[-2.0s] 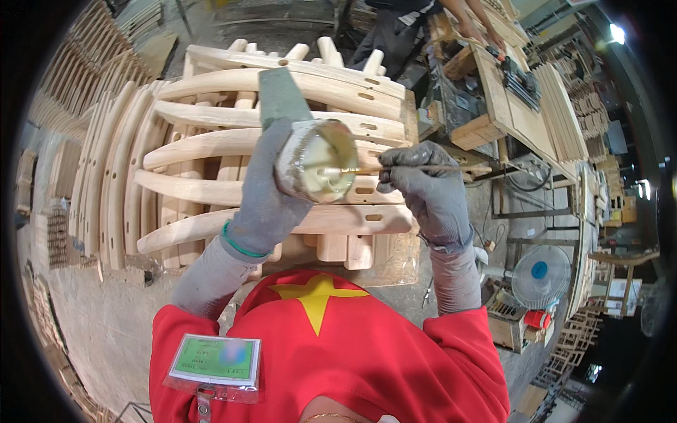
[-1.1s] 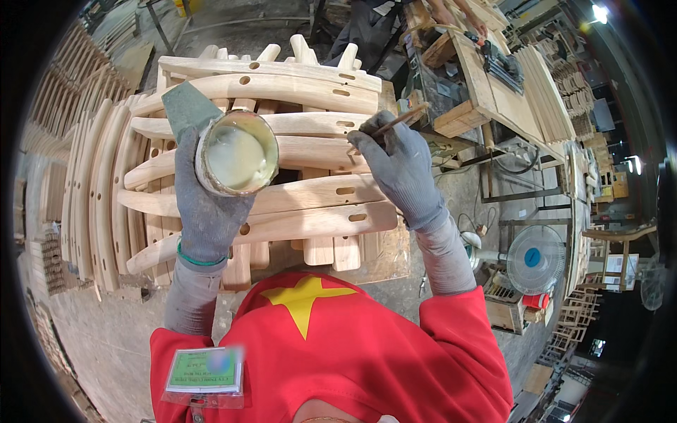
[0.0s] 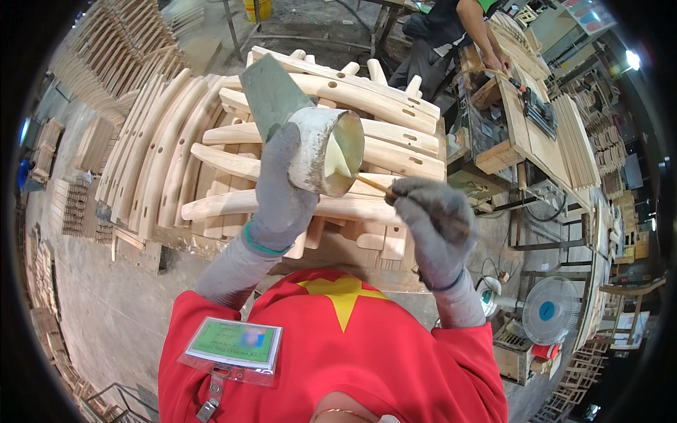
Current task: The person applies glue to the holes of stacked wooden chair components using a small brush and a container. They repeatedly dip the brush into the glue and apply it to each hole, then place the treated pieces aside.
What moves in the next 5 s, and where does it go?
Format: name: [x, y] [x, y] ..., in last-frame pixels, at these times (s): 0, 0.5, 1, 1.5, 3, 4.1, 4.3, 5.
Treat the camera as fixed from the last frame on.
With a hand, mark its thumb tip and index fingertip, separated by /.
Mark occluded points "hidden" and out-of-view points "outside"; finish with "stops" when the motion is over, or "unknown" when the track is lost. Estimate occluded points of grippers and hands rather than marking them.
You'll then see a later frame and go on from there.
white glue cup: [326, 151] [260, 151] [234, 162] [239, 135] [226, 115] [239, 117] [242, 121] [227, 118]
thin glue brush: [428, 211] [356, 253] [317, 275] [334, 198] [368, 53] [344, 110] [384, 41] [357, 44]
flat grey-green sheet: [272, 93] [206, 118] [179, 124] [191, 96] [180, 94] [190, 101] [196, 102] [183, 101]
left hand: [279, 130]/[311, 108] [252, 165]/[251, 120] [192, 162]/[221, 128] [194, 132]/[225, 103] [184, 113]/[216, 92] [197, 117]/[231, 92] [202, 117]/[233, 99] [195, 116]/[217, 100]
right hand: [395, 214]/[402, 196] [332, 247]/[340, 242] [294, 260]/[297, 255] [322, 200]/[334, 183] [347, 62]/[348, 59] [339, 95]/[343, 93] [366, 37]/[369, 44] [344, 54]/[353, 53]

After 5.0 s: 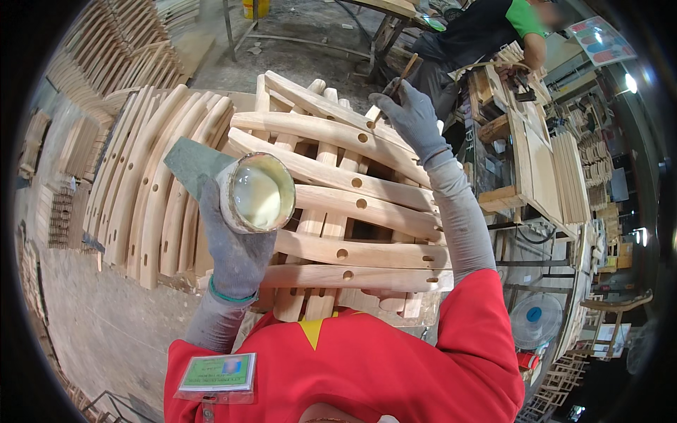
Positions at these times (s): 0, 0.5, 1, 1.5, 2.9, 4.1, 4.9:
white glue cup: [256, 192] [270, 218] [255, 250] [278, 221] [268, 247] [246, 220] [285, 290]
thin glue brush: [395, 88] [398, 217] [397, 324] [436, 199] [405, 306] [396, 181] [411, 331]
flat grey-green sheet: [195, 165] [195, 171] [163, 218] [215, 182] [184, 219] [181, 194] [200, 242]
left hand: [215, 193]/[238, 161] [217, 213]/[247, 175] [224, 270]/[228, 214] [228, 212]/[260, 184] [207, 250]/[247, 201] [197, 219]/[223, 186] [221, 284]/[261, 246]
right hand: [379, 98]/[388, 97] [398, 209]/[405, 193] [389, 328]/[399, 321] [418, 192]/[415, 185] [362, 309]/[370, 300] [370, 187]/[380, 186] [365, 316]/[375, 310]

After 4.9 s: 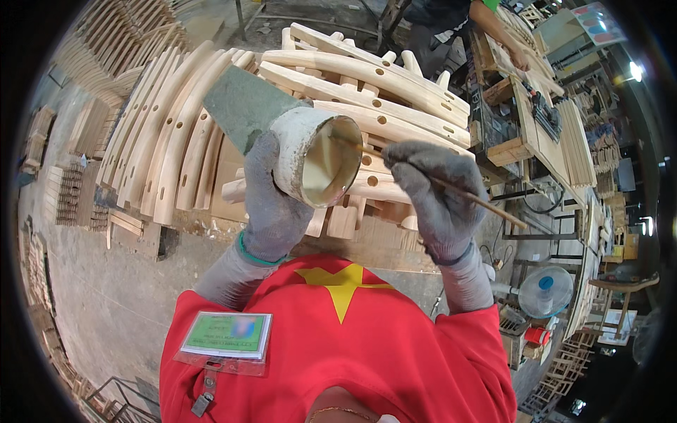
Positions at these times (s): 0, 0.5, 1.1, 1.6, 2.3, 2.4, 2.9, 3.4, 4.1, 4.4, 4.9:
white glue cup: [317, 157] [321, 165] [313, 143] [312, 145] [322, 155] [321, 152] [329, 149] [325, 143] [337, 149] [423, 178] [412, 165]
thin glue brush: [444, 185] [421, 224] [412, 130] [400, 128] [415, 236] [423, 256] [445, 182] [409, 157] [513, 175] [525, 222] [477, 245]
flat grey-green sheet: [243, 105] [249, 110] [260, 109] [258, 112] [245, 130] [244, 127] [268, 115] [268, 116] [271, 125] [368, 133] [345, 146]
left hand: [255, 145]/[298, 116] [283, 157]/[295, 119] [271, 129]/[298, 113] [269, 131]/[297, 115] [259, 148]/[300, 118] [260, 144]/[298, 113] [283, 139]/[310, 114] [284, 133]/[307, 115] [297, 142]/[316, 118] [427, 193]/[409, 143] [368, 155]/[390, 124]
right hand: [397, 174]/[407, 161] [414, 230]/[431, 217] [386, 134]/[392, 135] [372, 141]/[385, 139] [395, 243]/[399, 235] [410, 260]/[414, 259] [445, 175]/[448, 173] [378, 171]/[390, 166] [505, 174]/[502, 165] [507, 221]/[521, 210] [472, 261]/[479, 256]

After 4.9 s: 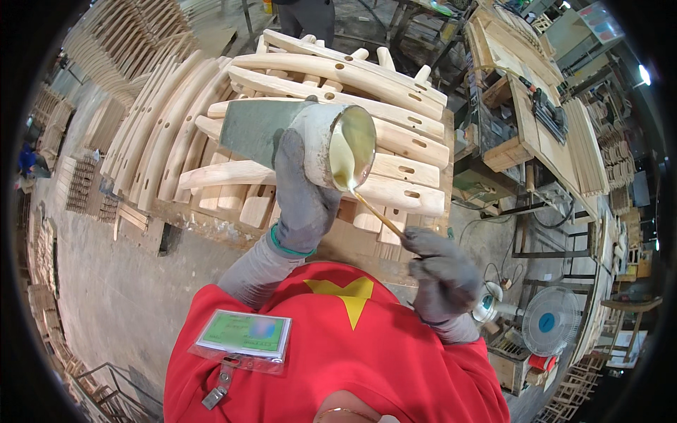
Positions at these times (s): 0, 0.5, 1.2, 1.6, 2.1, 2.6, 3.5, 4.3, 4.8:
white glue cup: [334, 147] [354, 160] [329, 156] [329, 157] [333, 157] [356, 160] [359, 166] stops
thin glue brush: [415, 242] [429, 251] [450, 167] [458, 154] [436, 135] [465, 208] [476, 198] [454, 175] [474, 182]
flat grey-green sheet: [256, 129] [277, 129] [266, 128] [263, 130] [267, 128] [288, 124] [299, 136] stops
left hand: [275, 136]/[312, 106] [314, 151]/[330, 119] [284, 138]/[312, 121] [281, 141]/[314, 121] [282, 139]/[316, 120] [341, 176]/[315, 119] [313, 146]/[345, 131] [354, 172]/[348, 137] [322, 146]/[349, 131]
right hand: [408, 263]/[415, 257] [411, 258]/[432, 246] [462, 158]/[457, 158] [438, 148]/[444, 156] [411, 143]/[421, 144] [460, 213]/[465, 196] [472, 190]/[469, 189] [424, 177]/[434, 182] [456, 179]/[460, 181]

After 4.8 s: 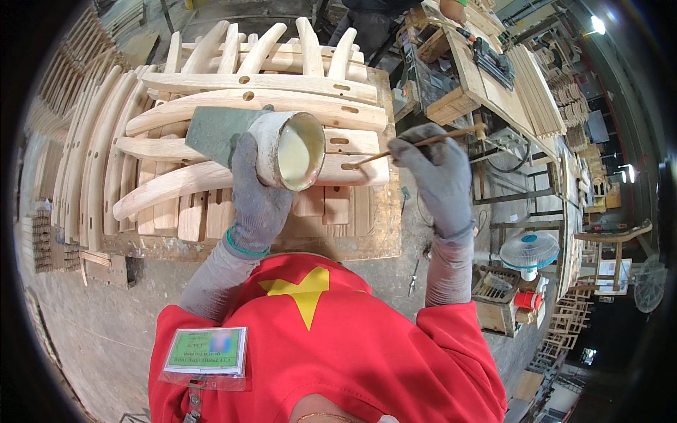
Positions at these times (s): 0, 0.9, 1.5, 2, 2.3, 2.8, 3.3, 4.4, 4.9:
white glue cup: [287, 150] [161, 223] [166, 142] [109, 177] [57, 269] [52, 281] [55, 254] [54, 295] [45, 276]
thin glue brush: [419, 144] [445, 184] [388, 126] [359, 71] [189, 86] [92, 128] [73, 147] [82, 140] [77, 146]
flat grey-green sheet: [217, 132] [104, 216] [119, 127] [74, 171] [39, 273] [40, 289] [44, 259] [43, 299] hidden
curved wooden chair leg: [222, 174] [222, 174] [251, 115] [230, 95] [254, 87] stops
curved wooden chair leg: [178, 150] [178, 150] [242, 94] [225, 76] [256, 68] stops
pair of curved wooden chair legs: hidden [98, 148] [98, 148] [98, 148] [98, 148] [112, 152] [92, 160] [106, 161] [195, 149]
left hand: [240, 138]/[268, 115] [138, 227]/[153, 198] [198, 160]/[161, 117] [139, 196]/[94, 157] [48, 281]/[52, 250] [44, 290]/[44, 271] [47, 260]/[51, 242] [51, 300]/[51, 279] [42, 276]/[41, 258]
right hand: [397, 144]/[402, 145] [419, 184]/[433, 157] [366, 134]/[382, 108] [339, 52]/[339, 22] [88, 133]/[85, 101] [83, 156]/[92, 121] [70, 165]/[74, 137] [74, 164]/[88, 122] [147, 181]/[119, 133]

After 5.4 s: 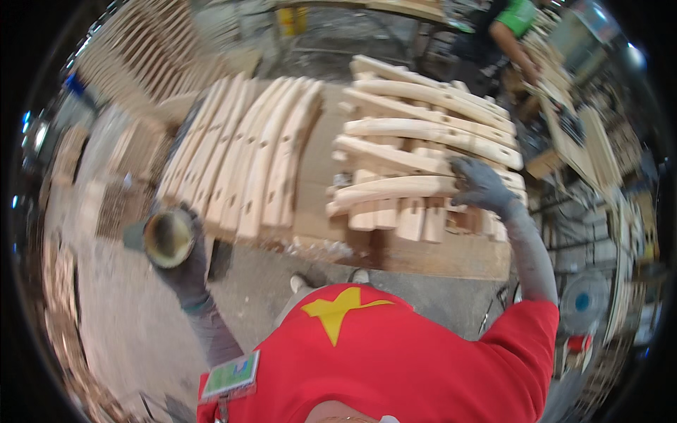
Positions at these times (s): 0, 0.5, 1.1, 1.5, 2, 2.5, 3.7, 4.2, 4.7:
white glue cup: [168, 239] [143, 262] [212, 230] [195, 228] [187, 224] [207, 200] [361, 130] [392, 107] [416, 126]
thin glue brush: [243, 130] [250, 134] [262, 112] [249, 117] [315, 120] [431, 140] [435, 140] [437, 141] [491, 176]
flat grey-green sheet: [134, 236] [113, 266] [189, 216] [170, 208] [166, 192] [174, 165] [333, 84] [371, 79] [389, 94]
pair of curved wooden chair legs: [428, 178] [464, 174] stops
pair of curved wooden chair legs: [254, 153] [254, 153] [269, 157] [254, 158] [266, 150] [414, 172] [428, 179] [432, 175] [453, 182]
left hand: [173, 231]/[168, 211] [126, 266]/[132, 242] [191, 226]/[210, 213] [180, 226]/[203, 210] [200, 226]/[190, 195] [220, 196]/[223, 154] [343, 107]/[364, 87] [410, 117]/[395, 86] [396, 102]/[415, 102]
right hand: [457, 202]/[451, 158] [240, 175]/[235, 132] [246, 130]/[256, 121] [222, 139]/[254, 108] [233, 130]/[266, 90] [438, 201]/[412, 147] [435, 201]/[424, 147] [431, 199]/[430, 157] [470, 201]/[478, 166]

